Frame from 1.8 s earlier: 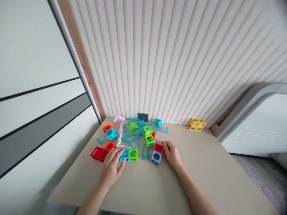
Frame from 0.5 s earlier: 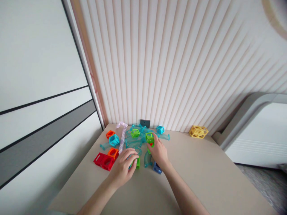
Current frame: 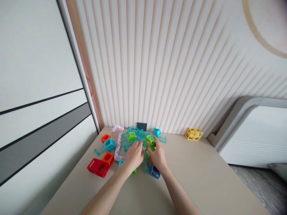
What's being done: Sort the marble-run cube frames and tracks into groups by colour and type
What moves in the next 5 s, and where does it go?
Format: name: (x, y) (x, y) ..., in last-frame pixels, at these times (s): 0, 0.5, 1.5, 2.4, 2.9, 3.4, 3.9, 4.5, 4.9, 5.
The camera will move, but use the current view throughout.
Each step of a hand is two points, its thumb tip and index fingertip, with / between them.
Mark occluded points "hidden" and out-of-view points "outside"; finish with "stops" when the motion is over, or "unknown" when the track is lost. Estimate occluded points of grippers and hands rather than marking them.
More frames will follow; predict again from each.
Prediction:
green cube frame: (150, 140) (152, 140) (162, 137) (169, 124) (160, 127) (157, 129) (159, 134) (164, 131) stops
green cube frame: (150, 150) (150, 150) (150, 150) (144, 131) (145, 130) (145, 131) (148, 133) (152, 138) stops
left hand: (142, 150)/(143, 142) (142, 151)/(144, 143) (144, 155)/(145, 153) (144, 129)/(143, 122) (145, 129)/(142, 120) (146, 128)/(144, 124) (149, 130)/(148, 125) (153, 136)/(152, 129) stops
right hand: (150, 147)/(153, 136) (151, 145)/(156, 135) (160, 140)/(161, 134) (167, 128)/(173, 118) (158, 135)/(167, 119) (154, 137)/(160, 124) (155, 136)/(160, 122) (162, 130)/(166, 121) (159, 132)/(166, 120) (159, 133)/(166, 120)

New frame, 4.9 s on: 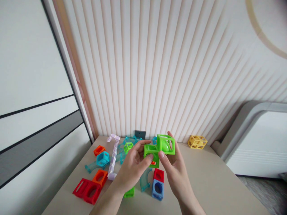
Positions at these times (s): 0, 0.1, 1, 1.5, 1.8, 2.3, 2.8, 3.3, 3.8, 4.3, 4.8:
green cube frame: (166, 145) (166, 145) (176, 149) (176, 149) (176, 150) (176, 149) (175, 143) (171, 140) (168, 140) (167, 141) (155, 149)
green cube frame: (151, 156) (152, 157) (159, 161) (159, 161) (159, 163) (160, 161) (160, 153) (159, 150) (156, 151) (157, 152) (149, 169)
green cube frame: (130, 192) (130, 192) (130, 191) (133, 190) (134, 190) (129, 187) (136, 152) (138, 142) (141, 151) (135, 144) (137, 158)
left hand: (153, 153)/(152, 143) (154, 155)/(151, 142) (127, 196)/(131, 176) (131, 195)/(133, 179) (135, 191)/(132, 180) (130, 187)/(127, 173) (132, 152)/(133, 137) (135, 141)/(138, 136) (139, 150)/(145, 140) (133, 142)/(134, 131) (138, 148)/(142, 147)
right hand: (161, 149)/(167, 131) (160, 151)/(168, 132) (167, 158)/(177, 133) (167, 157)/(176, 132) (167, 158)/(176, 133) (167, 157)/(175, 133) (168, 149)/(176, 130) (165, 144)/(172, 128) (161, 145)/(169, 129) (161, 146)/(169, 129) (151, 161)/(155, 135)

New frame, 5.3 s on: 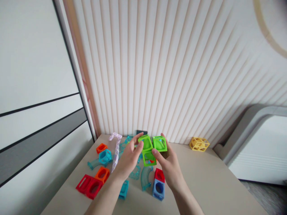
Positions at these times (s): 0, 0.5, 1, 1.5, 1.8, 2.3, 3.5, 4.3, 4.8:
green cube frame: (160, 144) (157, 145) (160, 147) (166, 156) (166, 157) (169, 156) stops
green cube frame: (149, 158) (146, 160) (147, 163) (145, 161) (144, 161) (151, 161) stops
green cube frame: (145, 143) (144, 145) (147, 146) (152, 150) (152, 151) (156, 147) stops
left hand: (142, 139)/(143, 133) (146, 144)/(141, 131) (150, 149)/(141, 130) (154, 162)/(149, 136) (154, 163)/(150, 136) (149, 147)/(152, 137) (149, 147)/(154, 140) (151, 151)/(155, 140) (150, 150)/(154, 138)
right hand: (154, 148)/(161, 133) (157, 150)/(160, 133) (157, 151)/(160, 134) (158, 154)/(158, 142) (158, 156)/(158, 141) (163, 146)/(160, 142) (162, 146)/(160, 148) (163, 146)/(160, 148) (163, 145)/(159, 146)

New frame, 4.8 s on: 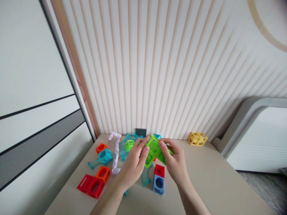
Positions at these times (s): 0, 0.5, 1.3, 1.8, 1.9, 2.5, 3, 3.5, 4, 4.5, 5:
green cube frame: (166, 154) (148, 142) (122, 124) (127, 125) (128, 124) (131, 126) (147, 131) (153, 134) (148, 138) (142, 133) (142, 133)
green cube frame: (149, 160) (135, 151) (113, 138) (117, 139) (118, 139) (121, 140) (137, 144) (142, 147) (138, 154) (135, 149) (133, 151)
green cube frame: (154, 145) (137, 137) (108, 125) (114, 126) (115, 125) (118, 127) (136, 132) (141, 135) (135, 139) (130, 136) (130, 137)
green cube frame: (130, 145) (130, 145) (135, 141) (138, 141) (139, 141) (143, 138) (149, 145) (153, 147) (149, 152) (146, 148) (143, 147)
right hand: (160, 142)/(157, 143) (148, 143)/(146, 140) (138, 137)/(136, 136) (142, 136)/(140, 136) (139, 136)/(140, 136) (142, 135)/(144, 137) (150, 139)/(146, 139) (156, 140)/(150, 136) (150, 151)/(147, 142) (155, 154)/(146, 147) (153, 157)/(145, 145)

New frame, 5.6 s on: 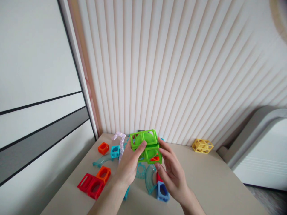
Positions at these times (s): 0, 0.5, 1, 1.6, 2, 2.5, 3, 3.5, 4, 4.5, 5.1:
green cube frame: (150, 138) (161, 145) (162, 146) (165, 148) (173, 158) outside outside (173, 147) (161, 143) (162, 141) (165, 140)
green cube frame: (141, 156) (147, 161) (148, 161) (150, 164) (158, 174) outside (183, 193) (158, 164) (146, 158) (149, 156) (151, 156)
green cube frame: (137, 140) (147, 145) (147, 146) (149, 148) (156, 157) (217, 214) outside (157, 146) (147, 141) (147, 140) (151, 140)
green cube frame: (153, 155) (161, 163) (161, 162) (163, 166) (173, 177) (172, 173) (172, 170) (172, 166) (160, 160) (162, 157) (166, 156)
left hand: (146, 140)/(143, 134) (159, 154)/(149, 136) (158, 152)/(150, 138) (161, 156)/(154, 141) (169, 165)/(156, 146) outside/(192, 187) outside/(191, 189) (168, 150)/(156, 137) (151, 145)/(147, 136) (152, 144)/(148, 133) (157, 153)/(150, 134)
right hand: (158, 164)/(158, 150) (166, 156)/(167, 139) (166, 154)/(168, 139) (169, 157)/(171, 141) (181, 176)/(181, 147) outside/(230, 200) outside (178, 155)/(181, 137) (161, 155)/(167, 134) (163, 156)/(169, 135) (167, 151)/(166, 135)

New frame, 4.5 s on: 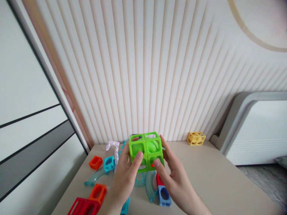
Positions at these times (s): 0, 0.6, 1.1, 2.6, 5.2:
green cube frame: (153, 144) (157, 143) (156, 145) (159, 148) (208, 144)
green cube frame: (141, 164) (143, 163) (142, 168) (145, 170) (202, 150)
green cube frame: (137, 146) (141, 146) (140, 147) (143, 151) (200, 144)
green cube frame: (155, 162) (159, 160) (158, 165) (160, 167) (210, 149)
left hand: (142, 150)/(139, 138) (149, 159)/(141, 139) (142, 151)/(143, 142) (146, 161)/(143, 142) unknown
right hand: (156, 160)/(160, 137) (159, 155)/(157, 137) (161, 154)/(158, 140) (160, 158)/(157, 140) (195, 153)/(211, 149)

